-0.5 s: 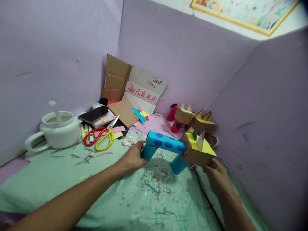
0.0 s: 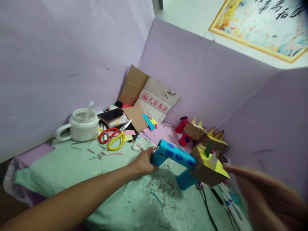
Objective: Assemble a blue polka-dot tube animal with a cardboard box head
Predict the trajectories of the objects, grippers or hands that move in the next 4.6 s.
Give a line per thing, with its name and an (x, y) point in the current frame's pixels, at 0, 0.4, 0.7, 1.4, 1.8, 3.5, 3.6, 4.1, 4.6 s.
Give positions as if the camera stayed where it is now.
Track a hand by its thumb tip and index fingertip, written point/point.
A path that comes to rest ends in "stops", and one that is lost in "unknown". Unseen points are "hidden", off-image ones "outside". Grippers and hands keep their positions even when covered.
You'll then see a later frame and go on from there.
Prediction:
blue polka-dot tube animal with cardboard head: (188, 160) (176, 155) (172, 153) (171, 154) (171, 153) (185, 160) (186, 160) (184, 159) (182, 159)
left hand: (158, 170)/(160, 150) (163, 170)/(163, 152) (163, 166)/(162, 155) (164, 166)/(162, 155) (164, 166)/(162, 155) (157, 170)/(160, 151) (156, 170)/(159, 151) (156, 169)/(159, 158) (157, 168)/(158, 160)

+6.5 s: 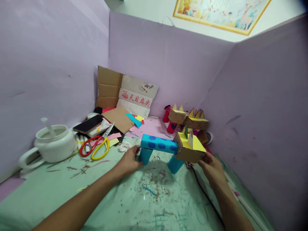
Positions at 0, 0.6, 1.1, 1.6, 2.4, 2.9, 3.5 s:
colorful patterned hot glue gun: (189, 165) (218, 162) (258, 158) (171, 189) (164, 172) (165, 171) (166, 170)
right hand: (193, 158)/(190, 152) (191, 141)/(191, 141) (239, 164)/(237, 165) (165, 196)/(164, 179) (169, 180)/(164, 162) (168, 179)/(166, 159) (165, 176)/(166, 163)

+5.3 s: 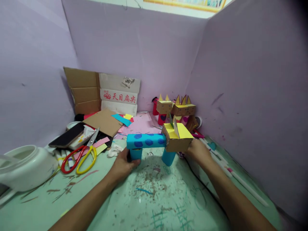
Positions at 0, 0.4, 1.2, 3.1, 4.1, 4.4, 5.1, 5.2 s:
left hand: (139, 160)/(138, 152) (140, 161)/(137, 152) (130, 141)/(132, 132) (136, 164)/(135, 158) (136, 166)/(134, 157) stops

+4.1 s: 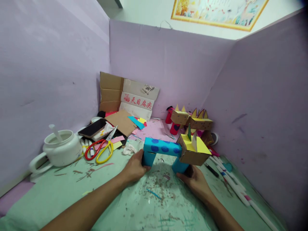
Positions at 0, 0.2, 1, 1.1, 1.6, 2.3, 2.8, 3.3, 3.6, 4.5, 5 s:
blue polka-dot tube animal with cardboard head: (175, 150) (175, 149) (175, 149) (175, 150) (175, 149) (174, 152) (175, 156) (172, 149) (171, 148) (173, 149) (174, 149)
right hand: (178, 172)/(180, 164) (177, 172)/(180, 164) (178, 172)/(179, 164) (178, 172)/(179, 165) (177, 169)/(179, 161) (178, 169)/(178, 160) (177, 168)/(178, 158) (177, 169)/(179, 160) stops

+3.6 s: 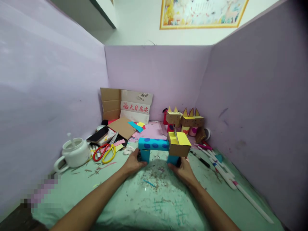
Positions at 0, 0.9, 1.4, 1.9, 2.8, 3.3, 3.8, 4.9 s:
blue polka-dot tube animal with cardboard head: (164, 145) (166, 145) (166, 145) (167, 145) (168, 146) (167, 146) (156, 146) (158, 144)

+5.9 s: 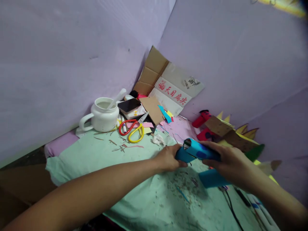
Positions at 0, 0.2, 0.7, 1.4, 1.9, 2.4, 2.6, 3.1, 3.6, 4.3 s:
blue polka-dot tube animal with cardboard head: (212, 155) (213, 155) (212, 155) (219, 161) (216, 158) (213, 156) (210, 153) (210, 154) (212, 155) (212, 157)
right hand: (205, 158)/(197, 144) (205, 159)/(198, 144) (205, 159)/(197, 145) outside (235, 186)/(239, 175) (229, 188)/(233, 175) (220, 184)/(227, 172) (219, 183)/(224, 171) (221, 185)/(228, 173) (217, 183)/(221, 177)

